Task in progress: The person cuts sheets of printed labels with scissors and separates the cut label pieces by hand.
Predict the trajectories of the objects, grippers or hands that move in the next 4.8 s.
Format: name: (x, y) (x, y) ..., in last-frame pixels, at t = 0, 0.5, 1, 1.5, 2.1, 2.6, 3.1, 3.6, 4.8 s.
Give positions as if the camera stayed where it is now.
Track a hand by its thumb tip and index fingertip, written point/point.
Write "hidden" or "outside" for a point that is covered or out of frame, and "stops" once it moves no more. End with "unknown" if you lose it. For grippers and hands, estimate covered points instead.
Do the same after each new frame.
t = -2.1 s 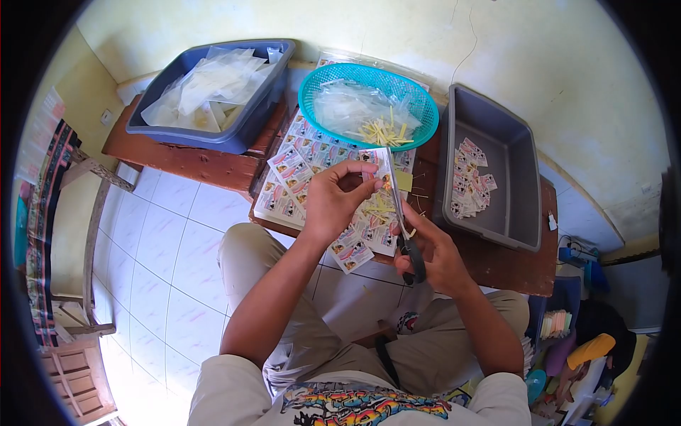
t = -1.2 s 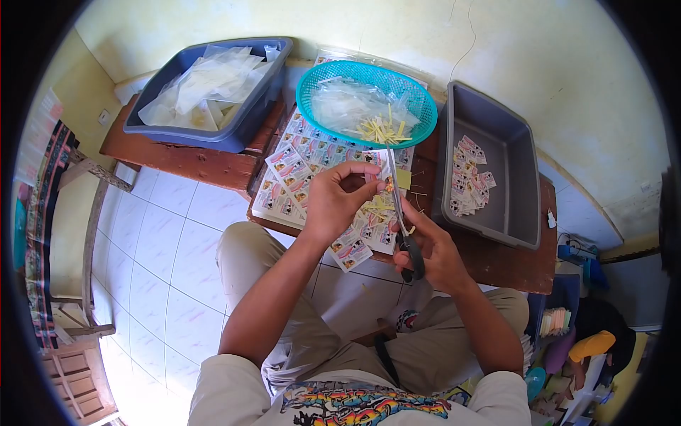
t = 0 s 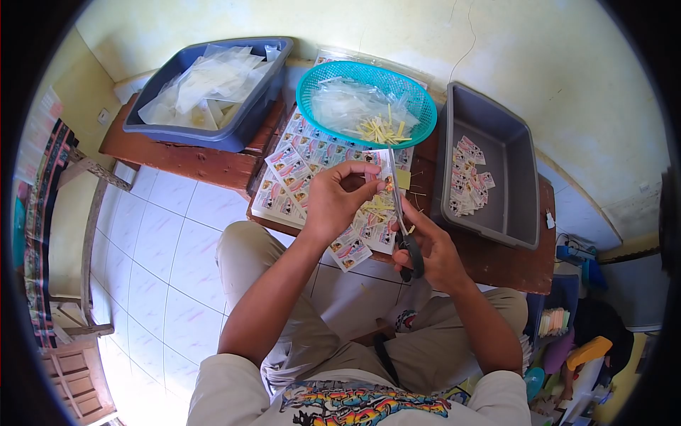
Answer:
black-handled scissors: (402, 223) (401, 223) (401, 223) (401, 225) (402, 224) (402, 223) (402, 222) (394, 220) (381, 208)
stack of printed labels: (380, 168) (380, 169) (380, 169) (380, 170) (380, 171) (380, 171) (380, 171) (369, 166) (355, 169)
left hand: (381, 184)/(377, 172) (381, 186)/(377, 172) (381, 185)/(377, 172) (382, 185)/(376, 171) (380, 188)/(376, 174) (382, 187)/(376, 173) (381, 186)/(376, 174) (370, 179)/(365, 166) (352, 178)/(351, 164)
right hand: (392, 256)/(399, 197) (391, 253)/(399, 197) (389, 251)/(400, 197) (390, 253)/(399, 198) (389, 252)/(400, 198) (387, 252)/(400, 197) (388, 250)/(399, 198) (382, 248)/(391, 196) (385, 237)/(379, 203)

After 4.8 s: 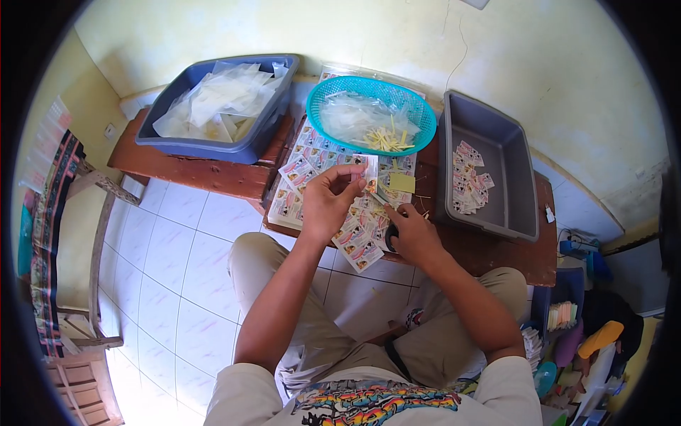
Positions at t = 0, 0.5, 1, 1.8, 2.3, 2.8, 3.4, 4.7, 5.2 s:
stack of printed labels: (367, 174) (376, 177) (407, 189) (490, 166) (489, 169) (490, 175) (482, 167) hidden hidden
left hand: (365, 182)/(362, 170) (368, 182)/(368, 170) (395, 193)/(400, 183) (482, 177)/(494, 153) (480, 173)/(487, 155) (481, 184)/(491, 164) (472, 176)/(480, 160) (388, 190)/(397, 183) (381, 194)/(388, 190)
right hand: (395, 238)/(388, 206) (394, 233)/(387, 207) (421, 189)/(417, 173) (503, 171)/(498, 156) (498, 175)/(496, 162) (497, 180)/(501, 168) (489, 173)/(493, 159) (405, 198)/(405, 177) (400, 199)/(404, 179)

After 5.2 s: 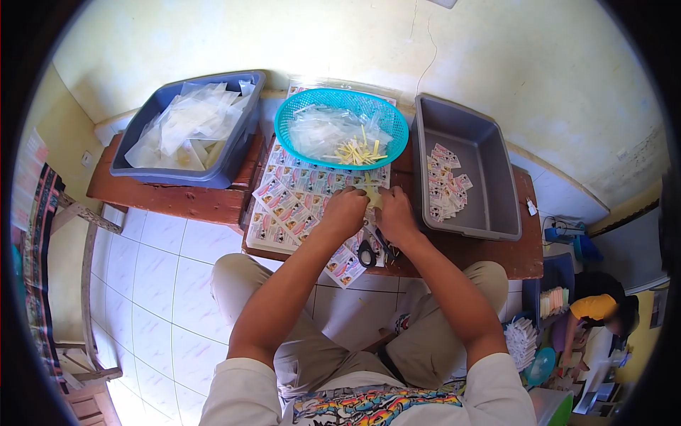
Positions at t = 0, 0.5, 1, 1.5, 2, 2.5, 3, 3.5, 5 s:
stack of yellow-backed printed labels: (373, 198) (374, 204) (368, 199) (366, 183) (359, 182) (359, 186) (359, 185) (362, 185) (372, 180)
left hand: (357, 208)/(364, 204) (357, 213)/(365, 203) (363, 214)/(370, 185) (370, 203)/(367, 170) (362, 203)/(360, 163) (354, 209)/(349, 172) (356, 204)/(356, 168) (361, 207)/(360, 173) (362, 198)/(365, 181)
right hand: (377, 210)/(380, 190) (376, 211)/(381, 196) (372, 195)/(378, 186) (379, 186)/(381, 172) (370, 191)/(370, 172) (376, 197)/(377, 168) (375, 192)/(376, 165) (371, 192)/(376, 170) (385, 189)/(387, 170)

